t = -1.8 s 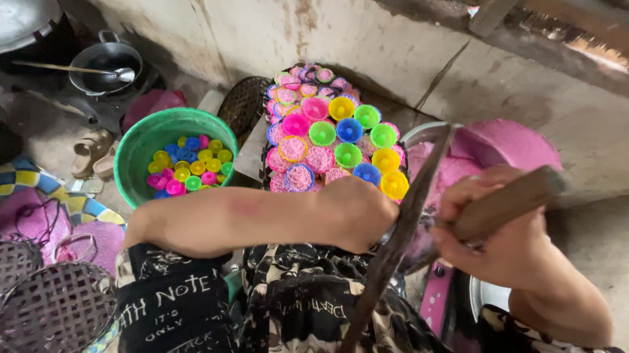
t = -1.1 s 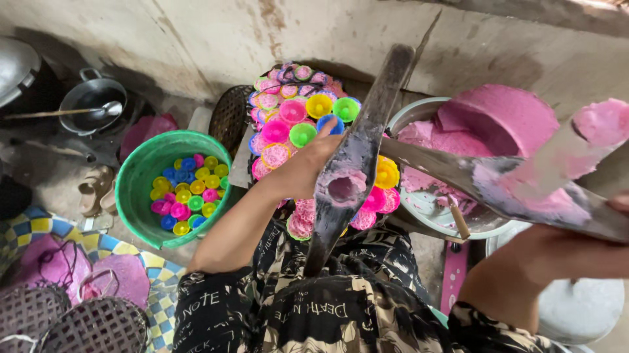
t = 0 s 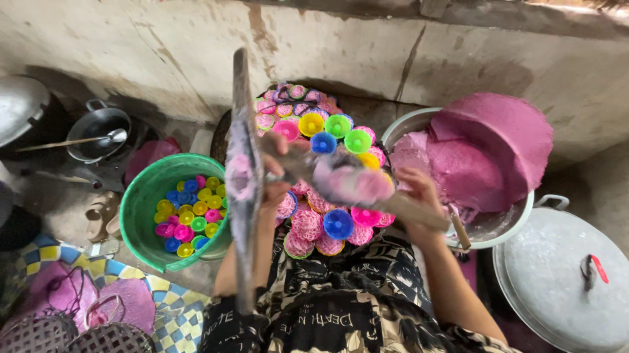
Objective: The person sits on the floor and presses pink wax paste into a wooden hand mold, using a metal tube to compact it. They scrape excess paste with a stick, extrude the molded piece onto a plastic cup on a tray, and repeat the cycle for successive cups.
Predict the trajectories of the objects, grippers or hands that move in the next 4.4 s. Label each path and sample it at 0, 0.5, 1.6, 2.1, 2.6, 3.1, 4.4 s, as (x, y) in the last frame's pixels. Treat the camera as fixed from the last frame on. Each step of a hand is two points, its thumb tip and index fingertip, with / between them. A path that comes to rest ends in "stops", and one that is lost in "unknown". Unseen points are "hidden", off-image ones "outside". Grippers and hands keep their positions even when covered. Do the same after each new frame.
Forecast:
wooden press mold with metal tube: (243, 176) (247, 198) (247, 199) (245, 198) (205, 195) (191, 148) (194, 152)
wooden plunger with white peg: (344, 182) (329, 210) (328, 218) (328, 219) (300, 215) (305, 170) (306, 180)
wooden-handled spatula: (457, 226) (457, 226) (457, 226) (457, 226) (446, 222) (441, 220) (429, 217)
left hand: (295, 191)/(282, 177) (289, 213)/(279, 200) (287, 218)/(279, 204) (285, 218)/(276, 203) (248, 212)/(242, 198) (228, 162)/(231, 145) (235, 175)/(236, 153)
right hand: (404, 195)/(412, 175) (368, 231)/(377, 213) (362, 232)/(364, 220) (363, 233)/(366, 223) (405, 189)/(421, 159) (441, 222)/(444, 228) (435, 220)/(428, 221)

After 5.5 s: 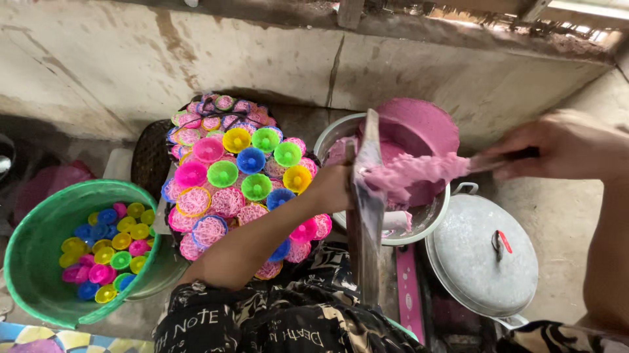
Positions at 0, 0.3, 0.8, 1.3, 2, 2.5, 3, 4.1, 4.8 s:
wooden press mold with metal tube: (369, 186) (370, 178) (368, 165) (361, 177) (356, 153) (352, 152) (351, 156) (308, 190) (311, 190)
wooden plunger with white peg: (362, 224) (360, 208) (360, 199) (359, 206) (374, 202) (354, 186) (350, 190) (392, 153) (366, 172)
wooden-handled spatula: (477, 164) (476, 140) (475, 147) (466, 149) (409, 177) (412, 174) (407, 174) hidden hidden
left hand: (363, 196)/(360, 181) (364, 184)/(358, 173) (361, 171)/(354, 158) (366, 178)/(357, 164) (345, 148)/(346, 136) (343, 143)/(342, 137) (345, 148)/(344, 141) (310, 209)/(311, 181) (309, 207)/(306, 184)
right hand: (501, 180)/(486, 161) (419, 168)/(406, 156) (477, 156)/(484, 137) (395, 175)/(397, 161) (414, 186)/(414, 178) (406, 178)/(416, 168) (405, 185)/(413, 173) (393, 193)/(381, 160) (360, 227)/(383, 168)

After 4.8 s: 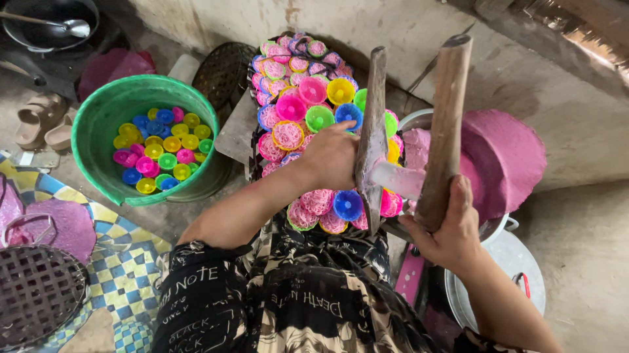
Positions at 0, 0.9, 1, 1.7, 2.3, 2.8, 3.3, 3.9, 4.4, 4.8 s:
wooden press mold with metal tube: (370, 167) (412, 213) (422, 207) (394, 188) (388, 191) (383, 199) (409, 185) (400, 195) (404, 192) (388, 192)
wooden plunger with white peg: (439, 172) (480, 190) (480, 185) (430, 178) (418, 183) (408, 193) (442, 183) (420, 192) (417, 188) (403, 185)
left hand: (361, 182)/(367, 160) (392, 96)/(443, 31) (397, 78)/(443, 44) (336, 52)/(380, 64) (332, 56)/(369, 72) (330, 68)/(365, 88) (368, 41)/(393, 72) (344, 65)/(385, 79) (345, 60)/(385, 80) (378, 162)/(361, 180)
right hand: (405, 219)/(465, 175) (535, 262)/(422, 247) (540, 249)/(436, 251) (475, 226)/(438, 231) (457, 231)/(439, 242) (446, 248)/(432, 254) (477, 240)/(450, 242) (457, 230)/(445, 248) (449, 228)/(437, 237) (430, 236)/(414, 234)

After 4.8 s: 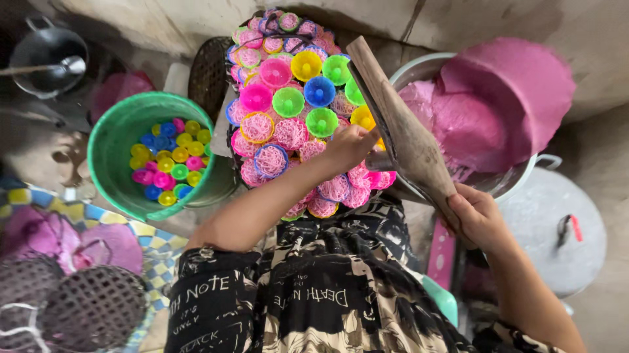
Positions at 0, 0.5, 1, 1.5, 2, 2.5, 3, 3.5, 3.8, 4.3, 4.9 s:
wooden press mold with metal tube: (398, 157) (382, 154) (401, 151) (343, 140) (225, 192) (229, 190) (236, 185) (235, 190) (236, 193) (237, 195) (245, 196)
wooden plunger with white peg: (413, 147) (397, 150) (421, 145) (351, 131) (224, 186) (226, 185) (235, 180) (234, 186) (235, 188) (236, 190) (246, 191)
left hand: (381, 128)/(370, 150) (350, 146)/(343, 151) (342, 192)/(336, 160) (350, 149)/(343, 130) (253, 193)/(243, 159) (252, 193)/(234, 157) (254, 192)/(243, 159) (244, 190)/(244, 167) (245, 194)/(242, 168) (243, 193)/(241, 167) (268, 206)/(255, 170)
right hand: (451, 196)/(435, 196) (425, 199)/(410, 202) (447, 199)/(427, 199) (395, 175)/(376, 176) (356, 167)/(345, 164) (361, 166)/(357, 161) (361, 167)/(349, 167) (381, 176)/(362, 172) (388, 194)/(377, 185) (374, 193)/(371, 187) (374, 197)/(372, 190)

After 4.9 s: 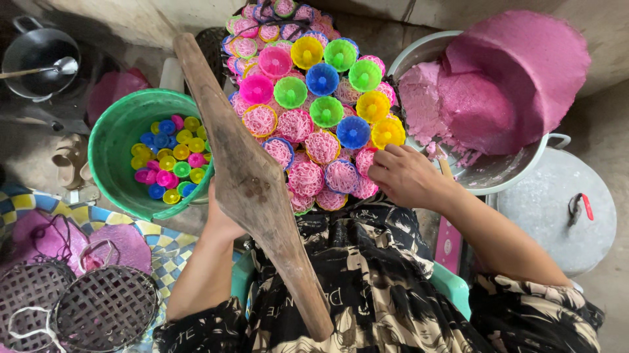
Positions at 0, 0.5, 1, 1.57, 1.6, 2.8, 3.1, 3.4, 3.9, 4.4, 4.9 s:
wooden press mold with metal tube: (252, 191) (316, 144) (418, 170) (302, 114) (294, 111) (212, 66) (180, 75) (189, 79) (330, 112) (429, 127) (436, 114)
wooden plunger with white peg: (252, 186) (327, 133) (488, 132) (534, 94) (506, 98) (360, 96) (336, 104) (339, 110) (375, 161) (411, 163) (420, 159)
wooden-handled spatula: (443, 165) (443, 165) (443, 165) (443, 165) (443, 165) (427, 127) (400, 132) (392, 149) (492, 133) (564, 97) (604, 126)
left hand: (275, 200)/(259, 165) (321, 156)/(318, 127) (385, 160)/(387, 150) (323, 123)/(328, 87) (331, 120)/(332, 92) (272, 86)/(258, 59) (247, 96)/(232, 72) (250, 99)/(236, 73) (355, 135)/(355, 112) (424, 131)/(427, 118) (428, 113)/(433, 98)
right hand: (381, 185)/(379, 179) (387, 128)/(382, 83) (452, 132)/(468, 113) (584, 124)/(606, 96) (568, 125)/(588, 96) (417, 118)/(421, 119) (397, 133)/(400, 129) (388, 156)/(386, 144) (499, 146)/(496, 134) (579, 112)/(565, 88) (563, 120)/(563, 107)

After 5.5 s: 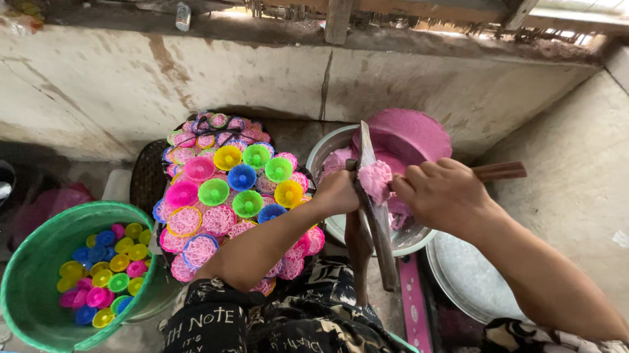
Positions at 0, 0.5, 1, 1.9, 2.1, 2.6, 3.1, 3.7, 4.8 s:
wooden press mold with metal tube: (374, 196) (348, 175) (362, 192) (348, 169) (361, 176) (358, 174) (343, 167) (283, 143) (314, 208)
wooden plunger with white peg: (358, 235) (359, 221) (350, 229) (346, 206) (356, 208) (356, 211) (348, 222) (332, 210) (366, 189)
wooden-handled spatula: (452, 176) (454, 165) (446, 168) (415, 193) (425, 177) (417, 173) (413, 175) (394, 188) hidden
left hand: (358, 193)/(357, 185) (344, 174)/(341, 159) (356, 192)/(353, 184) (349, 170)/(341, 160) (353, 169)/(349, 159) (347, 166)/(345, 161) (340, 169)/(341, 155) (310, 165)/(312, 148) (310, 226)/(307, 210)
right hand: (407, 186)/(405, 181) (446, 171)/(460, 159) (413, 182)/(432, 176) (414, 198)/(418, 191) (420, 181)/(432, 177) (407, 176)/(415, 169) (408, 179)/(415, 175) (384, 196)/(390, 190) (361, 251)/(376, 195)

